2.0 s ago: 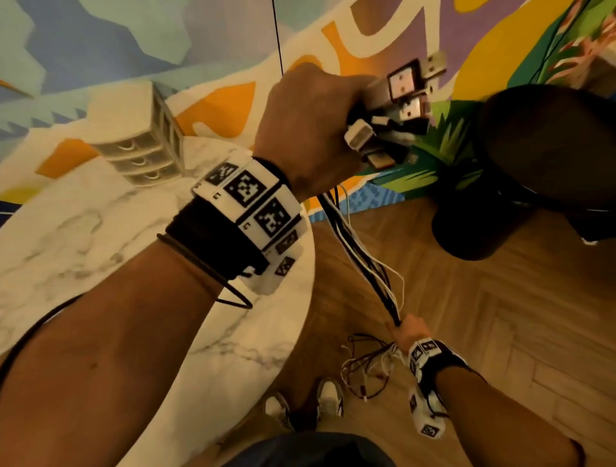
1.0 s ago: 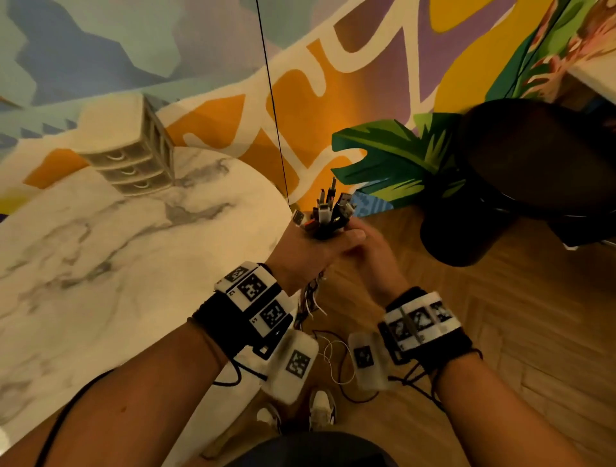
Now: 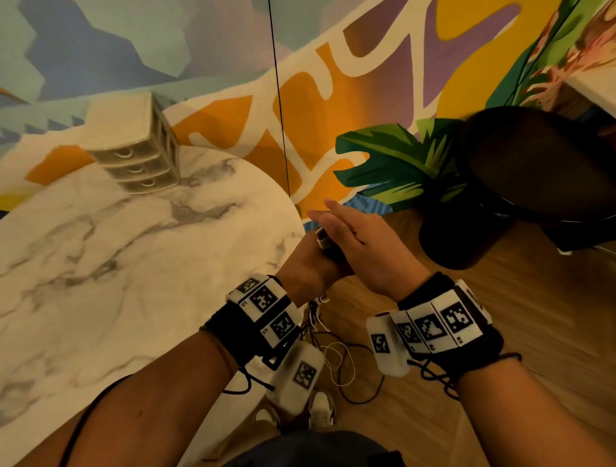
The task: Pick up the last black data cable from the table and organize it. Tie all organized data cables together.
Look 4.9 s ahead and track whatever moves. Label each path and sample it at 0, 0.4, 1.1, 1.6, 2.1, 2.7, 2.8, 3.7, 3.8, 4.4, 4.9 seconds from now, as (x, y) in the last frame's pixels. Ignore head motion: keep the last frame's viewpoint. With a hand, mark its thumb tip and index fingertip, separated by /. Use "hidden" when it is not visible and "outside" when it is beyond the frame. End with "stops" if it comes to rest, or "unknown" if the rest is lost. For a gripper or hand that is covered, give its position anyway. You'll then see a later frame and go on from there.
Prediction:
bundle of black and white data cables: (325, 243) (340, 198) (336, 216) (338, 230) (330, 225) (323, 223) (325, 223) (314, 236) (317, 230) (311, 223) (299, 196)
left hand: (355, 255)/(353, 231) (373, 212)/(364, 214) (370, 226)/(370, 204) (364, 242)/(353, 218) (351, 240)/(351, 220) (347, 237)/(349, 224) (347, 236)/(349, 223) (333, 237)/(331, 245) (336, 242)/(335, 244) (334, 239)/(336, 232) (331, 199)/(309, 228)
right hand: (321, 217)/(305, 209) (308, 255)/(307, 262) (358, 181)/(324, 177) (338, 198)/(310, 208) (336, 197)/(341, 205) (334, 203)/(336, 206) (338, 192)/(337, 197) (307, 202)/(299, 211) (323, 191)/(303, 185) (353, 195)/(327, 176) (306, 260)/(305, 270)

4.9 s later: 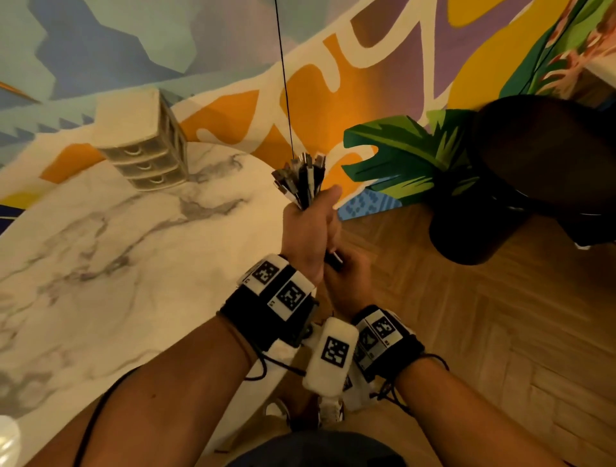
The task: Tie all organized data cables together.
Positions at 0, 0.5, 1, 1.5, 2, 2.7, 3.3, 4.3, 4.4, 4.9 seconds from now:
bundle of black and white data cables: (306, 191) (292, 211) (335, 240) (326, 237) (324, 221) (343, 208) (352, 190) (335, 193) (332, 181) (316, 217)
left hand: (340, 193)/(317, 222) (267, 137)/(264, 164) (343, 248)/(341, 256) (316, 232)/(316, 239) (349, 214)/(345, 217) (373, 203)/(366, 214) (366, 201)/(372, 197) (369, 196)/(365, 196) (359, 181)/(356, 187) (323, 171)/(301, 200)
right hand: (314, 256)/(313, 265) (319, 250)/(320, 253) (329, 232)/(345, 253) (349, 199)/(360, 234) (340, 198)/(324, 260) (334, 244)/(363, 239) (334, 240)/(339, 221) (314, 261)/(321, 257) (314, 259)/(326, 258) (368, 289)/(377, 301)

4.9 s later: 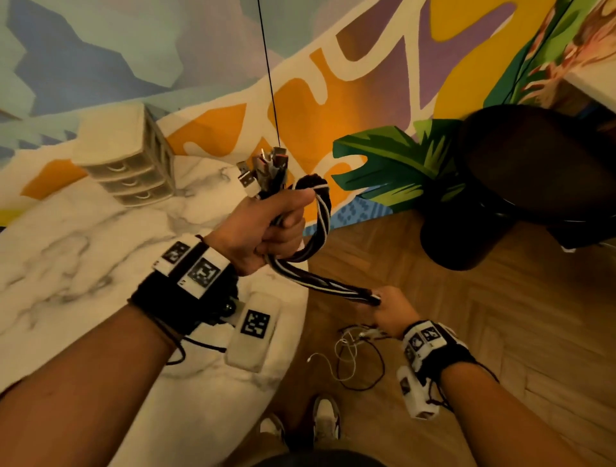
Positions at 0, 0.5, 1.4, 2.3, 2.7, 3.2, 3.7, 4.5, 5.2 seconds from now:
bundle of black and white data cables: (303, 236) (312, 271) (321, 240) (320, 217) (313, 240) (316, 288) (313, 291) (309, 271) (320, 259)
left hand: (308, 194)/(285, 224) (315, 261)/(299, 261) (342, 234)/(312, 264) (343, 213)/(332, 245) (327, 228)/(307, 262) (319, 310)/(317, 309) (305, 321)/(313, 302) (305, 303)/(303, 299) (338, 262)/(328, 293)
right hand: (358, 304)/(367, 317) (425, 305)/(430, 312) (326, 306)/(335, 318) (286, 298)/(288, 275) (286, 294)/(286, 297) (343, 278)/(359, 282) (346, 273)/(365, 279) (352, 249)/(359, 265) (316, 304)/(311, 299)

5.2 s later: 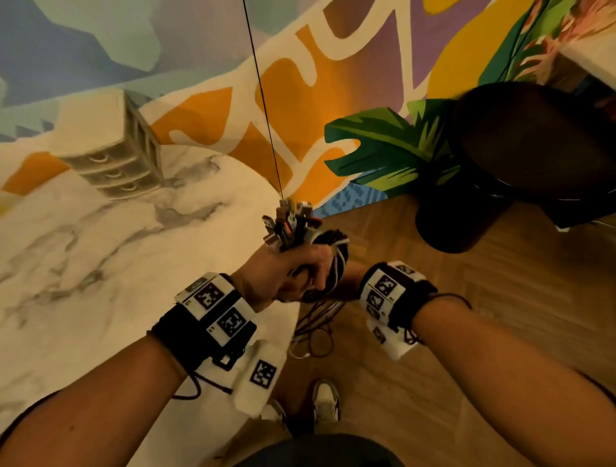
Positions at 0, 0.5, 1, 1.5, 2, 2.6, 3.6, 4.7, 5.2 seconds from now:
bundle of black and white data cables: (310, 246) (306, 270) (316, 249) (304, 235) (296, 240) (297, 250) (293, 247) (289, 220) (312, 277)
left hand: (327, 248)/(317, 280) (310, 293)/(315, 281) (308, 265)/(316, 256) (319, 230)/(326, 231) (309, 241)/(321, 219) (298, 239)/(274, 256) (303, 241)/(291, 254) (295, 212)/(274, 234) (318, 307)/(326, 292)
right hand: (308, 292)/(303, 287) (327, 260)/(337, 271) (325, 236)/(312, 242) (317, 257)/(307, 261) (269, 309)/(273, 324) (341, 315)/(333, 309) (321, 193)/(304, 230) (286, 291)/(270, 284) (318, 285)/(326, 287)

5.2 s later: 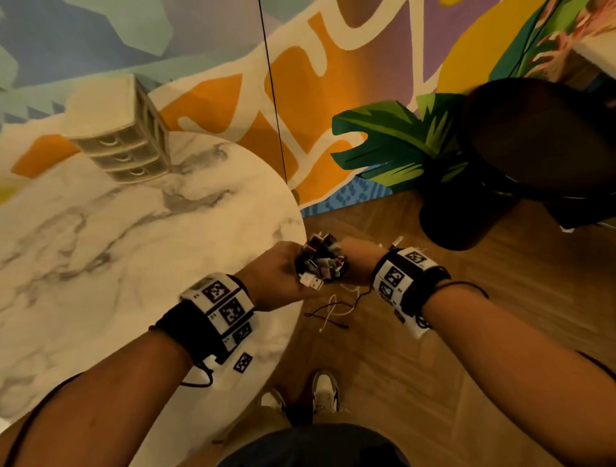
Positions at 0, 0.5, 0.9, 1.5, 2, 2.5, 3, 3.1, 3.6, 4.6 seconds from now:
bundle of black and white data cables: (321, 262) (305, 221) (295, 204) (298, 220) (298, 225) (292, 226) (289, 226) (285, 223) (303, 278) (280, 235)
left hand: (326, 289)/(335, 275) (316, 234)/(318, 228) (315, 204)/(313, 194) (307, 217)/(312, 221) (313, 224)/(322, 216) (305, 224)/(312, 220) (301, 227)/(306, 223) (291, 227)/(292, 219) (292, 323)/(293, 307) (309, 244)/(301, 245)
right hand: (325, 271)/(332, 274) (325, 205)/(314, 231) (318, 214)/(293, 208) (293, 229)/(319, 195) (291, 240)/(311, 184) (291, 258)/(312, 200) (285, 258)/(291, 234) (279, 282)/(277, 278) (318, 268)/(322, 268) (312, 189)/(310, 220)

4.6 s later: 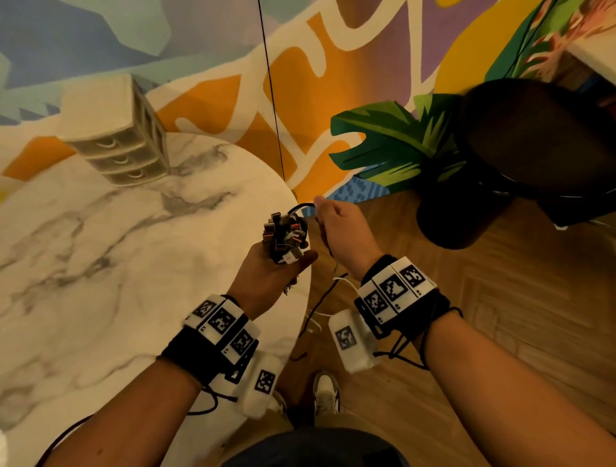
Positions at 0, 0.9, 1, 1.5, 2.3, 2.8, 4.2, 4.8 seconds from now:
bundle of black and white data cables: (288, 239) (276, 216) (277, 211) (286, 218) (299, 268) (294, 238) (321, 249) (299, 232)
left hand: (319, 247)/(309, 249) (293, 206)/(303, 210) (297, 200)/(303, 203) (288, 211)/(308, 190) (305, 293)/(311, 288) (312, 249)/(309, 260) (328, 273)/(335, 275) (317, 245)/(315, 237)
right hand: (319, 192)/(317, 223) (299, 217)/(291, 259) (297, 223)/(291, 268) (291, 268)/(301, 290) (320, 228)/(339, 255) (316, 216)/(307, 244) (335, 229)/(342, 247) (317, 240)/(296, 241)

